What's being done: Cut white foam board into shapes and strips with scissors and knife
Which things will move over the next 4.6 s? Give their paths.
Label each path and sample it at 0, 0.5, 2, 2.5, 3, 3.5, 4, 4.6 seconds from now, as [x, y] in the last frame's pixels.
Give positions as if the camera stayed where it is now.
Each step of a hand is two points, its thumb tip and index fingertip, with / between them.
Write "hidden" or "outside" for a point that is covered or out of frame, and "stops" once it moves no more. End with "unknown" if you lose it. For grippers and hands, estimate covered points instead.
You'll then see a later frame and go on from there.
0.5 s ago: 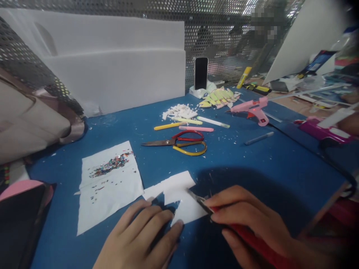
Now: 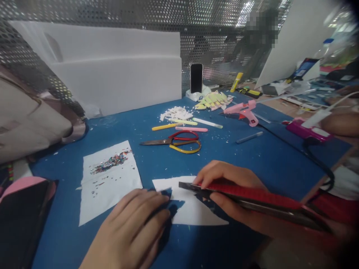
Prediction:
red utility knife: [255, 202] [236, 199] [287, 189] [292, 189] [295, 191] [260, 202] [254, 224] [228, 232]
large jagged white foam board piece: [185, 197] [186, 200] [187, 198] [185, 194] [184, 191] [181, 185] stops
left hand: [159, 223]/[172, 214] [144, 212]/[163, 188] [154, 199]/[157, 184] [151, 200]/[154, 186] [152, 204]/[157, 187] [167, 231]/[183, 210] [167, 226]/[182, 206] [166, 221]/[184, 207]
right hand: [210, 197]/[205, 192] [198, 195]/[191, 188] [223, 187]/[222, 193] [240, 173]/[230, 184] [246, 176]/[234, 188] [212, 195]/[208, 199] [214, 203]/[212, 211] [213, 225]/[204, 222]

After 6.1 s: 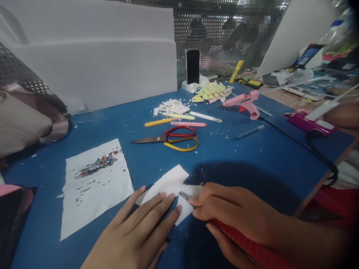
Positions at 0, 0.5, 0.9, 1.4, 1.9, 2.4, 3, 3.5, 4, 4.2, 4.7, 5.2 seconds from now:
red utility knife: [236, 236] [237, 241] [244, 259] outside outside [318, 219] [218, 200] [219, 203] [208, 198] [206, 191] [206, 174] [175, 197]
large jagged white foam board piece: [175, 185] [176, 185] [177, 186] [182, 192] [182, 193] [187, 193] [195, 181] [185, 177] [179, 168] [177, 165] [181, 185] [153, 180]
small white foam triangle: hidden hidden hidden hidden hidden hidden hidden [189, 212] [177, 218] [166, 218] [157, 212] [167, 223]
left hand: [159, 230]/[181, 211] [162, 230]/[182, 209] [172, 226]/[185, 207] [176, 226]/[184, 211] [172, 224]/[185, 211] [182, 217]/[174, 210] [180, 211]/[176, 205] [201, 222]/[186, 200] [188, 226]/[178, 211] [176, 224]/[167, 210] [162, 216]/[160, 212] [169, 225]/[157, 213]
right hand: [211, 218]/[199, 222] [217, 221]/[205, 231] [220, 232]/[206, 237] [242, 251]/[219, 254] outside [259, 201]/[247, 203] [210, 209]/[218, 196] [208, 220]/[202, 185] [204, 210]/[201, 189] [201, 202]/[200, 184] [196, 190]/[192, 183] [174, 225]/[184, 224]

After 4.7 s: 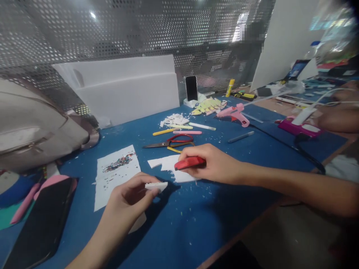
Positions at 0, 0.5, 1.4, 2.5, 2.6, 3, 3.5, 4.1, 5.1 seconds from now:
red utility knife: [192, 162] [170, 175] [167, 169] [162, 167] [162, 167] [161, 167] [164, 164] [168, 153] [168, 117]
small white foam triangle: [158, 186] [164, 193] [161, 188] [162, 188] [162, 188] [163, 189] [162, 185] [152, 176] [150, 174]
left hand: [161, 187]/[160, 187] [166, 195]/[159, 190] [160, 190]/[151, 182] [161, 189]/[152, 182] [161, 190]/[153, 182] [162, 189]/[155, 184] [162, 187]/[153, 182] [154, 175]/[143, 174] [150, 176]/[142, 174]
right hand: [184, 172]/[182, 169] [167, 190]/[174, 191] [159, 184]/[166, 185] [158, 179]/[164, 180] [156, 182]/[159, 181] [162, 182]/[160, 183] [159, 181]/[162, 181] [162, 171]/[164, 171] [166, 134]/[169, 136]

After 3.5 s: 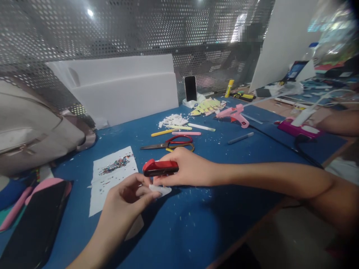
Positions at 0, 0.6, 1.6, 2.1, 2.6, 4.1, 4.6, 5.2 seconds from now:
red utility knife: [163, 167] [167, 156] [167, 118] [174, 107] [143, 146] [191, 152] [188, 151] [192, 156]
small white foam triangle: [160, 190] [150, 180] [148, 178] [136, 168] [138, 168] [157, 206] stops
left hand: [160, 191]/[151, 186] [153, 179]/[141, 178] [149, 181]/[139, 178] [138, 170]/[135, 168] [142, 170]/[134, 168] unknown
right hand: [157, 186]/[161, 186] [161, 176]/[162, 175] [165, 136]/[168, 138] [174, 114]/[175, 113] [142, 165]/[144, 163] [183, 150]/[177, 149] [183, 149]/[177, 145] [181, 146]/[195, 149]

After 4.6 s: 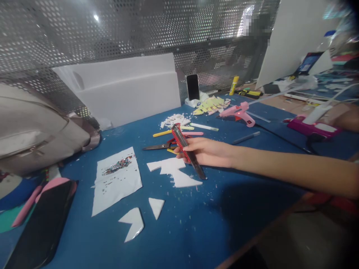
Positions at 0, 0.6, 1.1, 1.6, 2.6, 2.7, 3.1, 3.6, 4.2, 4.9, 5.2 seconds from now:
red utility knife: [188, 152] [188, 159] [215, 132] [208, 160] stops
small white foam triangle: [156, 207] [156, 207] [156, 207] [156, 207] [145, 186] [147, 183] [159, 175] [156, 168] [153, 167] [155, 170] [155, 170]
pink hot glue gun: [238, 112] [238, 112] [238, 112] [238, 112] [239, 105] [244, 99] [236, 97] [211, 135] [199, 151] [194, 155] [193, 157]
right hand: [183, 150]/[177, 146] [178, 147]/[193, 150] [205, 125]/[212, 129] [203, 167]/[195, 159] [242, 113]/[243, 119] [245, 109]/[246, 115] [242, 112]/[242, 119] [219, 148]/[219, 149] [206, 162]/[205, 160] [203, 163]/[196, 159] [204, 164]/[200, 162]

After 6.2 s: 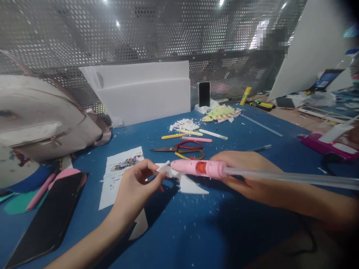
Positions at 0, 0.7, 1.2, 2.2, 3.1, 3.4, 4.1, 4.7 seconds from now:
small white foam triangle: [165, 170] [160, 162] [162, 168] [163, 169] [163, 168] [163, 169] [162, 168] [158, 164]
pink hot glue gun: [203, 168] [218, 144] [210, 156] [209, 159] [217, 155] [209, 160] [202, 169] [220, 147]
left hand: [167, 171]/[159, 177] [153, 167]/[155, 168] [141, 183]/[156, 184] [144, 184]/[162, 185] [167, 168]/[157, 175] [168, 169]/[158, 175] [166, 170]/[156, 174] [161, 163]/[153, 166]
right hand: [217, 175]/[212, 172] [223, 160]/[230, 168] [221, 173]/[227, 181] [221, 174]/[224, 180] [223, 168]/[235, 176] [218, 172]/[221, 172] [217, 177]/[211, 172] [222, 163]/[221, 161]

